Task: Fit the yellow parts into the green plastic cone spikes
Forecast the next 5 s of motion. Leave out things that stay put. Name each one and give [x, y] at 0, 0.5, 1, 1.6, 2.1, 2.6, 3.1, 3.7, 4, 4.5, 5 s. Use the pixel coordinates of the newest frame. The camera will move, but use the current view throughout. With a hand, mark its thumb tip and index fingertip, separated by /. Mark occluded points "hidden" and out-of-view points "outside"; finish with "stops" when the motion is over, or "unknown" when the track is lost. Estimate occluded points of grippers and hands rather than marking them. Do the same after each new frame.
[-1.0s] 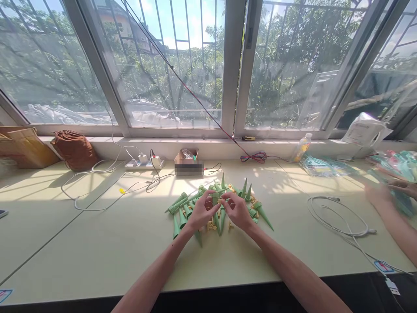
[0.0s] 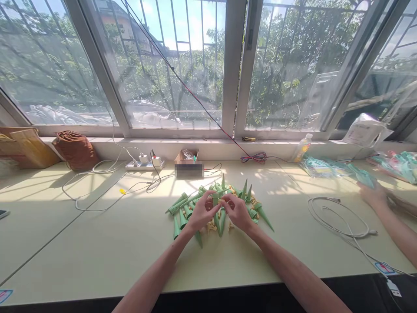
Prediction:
right hand: [221, 201]/[220, 203] [220, 202]/[221, 204] [221, 200]/[222, 205] [222, 199]/[226, 209] stops

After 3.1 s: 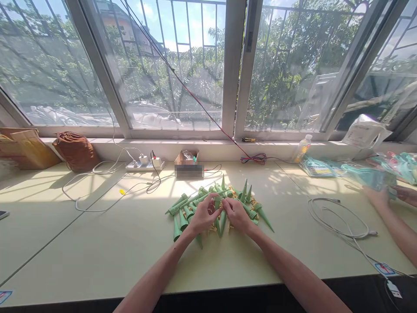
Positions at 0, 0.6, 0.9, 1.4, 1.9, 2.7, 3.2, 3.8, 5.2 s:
green plastic cone spike: [217, 203] [216, 201] [218, 203] [217, 200] [217, 202] [219, 203] [216, 195] [215, 199] [257, 181]
left hand: [225, 209]/[222, 198] [224, 208]/[221, 197] [224, 209]/[222, 198] [223, 207]/[220, 196] [223, 208]/[221, 197] [222, 209]/[224, 198] [218, 200]/[215, 194] [211, 193]/[210, 198] [222, 207]/[215, 217]
right hand: [223, 199]/[228, 211] [222, 200]/[226, 210] [223, 198]/[227, 210] [223, 201]/[224, 208] [224, 198]/[227, 209] [223, 198]/[229, 209] [226, 195]/[227, 201] [218, 206]/[218, 202] [264, 187]/[259, 185]

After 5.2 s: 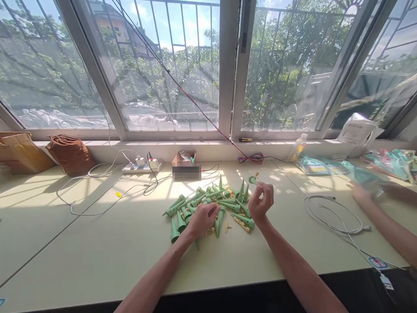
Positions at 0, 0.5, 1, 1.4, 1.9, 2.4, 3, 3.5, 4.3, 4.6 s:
left hand: [219, 207]/[213, 218] [220, 208]/[214, 217] [220, 208]/[212, 217] [220, 208]/[212, 218] [220, 208]/[213, 218] [221, 208]/[213, 219] [220, 208]/[214, 218] [220, 209]/[220, 199] [215, 201]/[215, 201] [213, 197]/[214, 197]
right hand: [260, 187]/[256, 184] [256, 177]/[253, 182] [252, 180]/[250, 184] [251, 182]/[251, 181] [245, 182]/[244, 184] [242, 184]/[243, 195] [242, 184]/[239, 192] [230, 199]/[226, 206] [231, 192]/[228, 194] [221, 203]/[220, 203]

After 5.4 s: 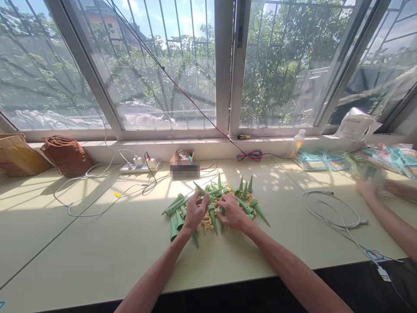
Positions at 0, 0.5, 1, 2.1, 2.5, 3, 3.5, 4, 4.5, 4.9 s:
right hand: [218, 212]/[216, 210] [216, 215]/[215, 213] [215, 211]/[217, 214] [214, 215]/[216, 216] [214, 220]/[216, 216] [215, 217]/[217, 215] [220, 197]/[221, 200] [219, 198]/[218, 195] [218, 200]/[216, 203] [219, 199]/[216, 199]

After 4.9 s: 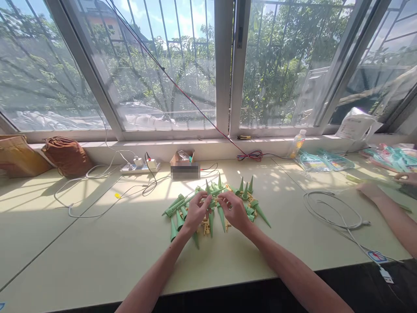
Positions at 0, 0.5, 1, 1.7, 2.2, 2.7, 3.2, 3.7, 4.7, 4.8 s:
green plastic cone spike: [208, 190] [208, 191] [208, 191] [209, 192] [208, 192] [208, 192] [210, 196] [211, 199] [216, 205] [216, 204]
left hand: [214, 198]/[211, 198] [215, 199]/[212, 198] [216, 201]/[212, 199] [216, 202]/[214, 199] [214, 199]/[212, 198] [213, 197]/[211, 199] [215, 199]/[214, 201] [217, 203]/[215, 202] [215, 198]/[217, 205] [216, 199]/[217, 205]
right hand: [219, 200]/[216, 199] [218, 201]/[216, 201] [218, 201]/[215, 201] [218, 200]/[217, 204] [217, 201]/[215, 200] [215, 204]/[214, 200] [217, 200]/[219, 208] [219, 199]/[222, 209] [222, 197]/[221, 205] [222, 197]/[221, 204]

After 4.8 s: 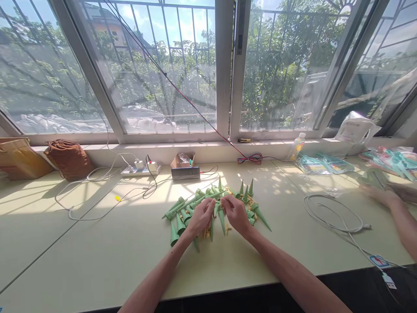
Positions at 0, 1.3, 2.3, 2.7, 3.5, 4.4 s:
green plastic cone spike: [216, 207] [215, 198] [213, 199] [214, 200] [215, 207] [215, 209]
left hand: [217, 201]/[217, 208] [216, 203]/[214, 199] [218, 204]/[214, 198] [218, 204]/[215, 199] [216, 201]/[217, 198] [214, 199]/[218, 203]

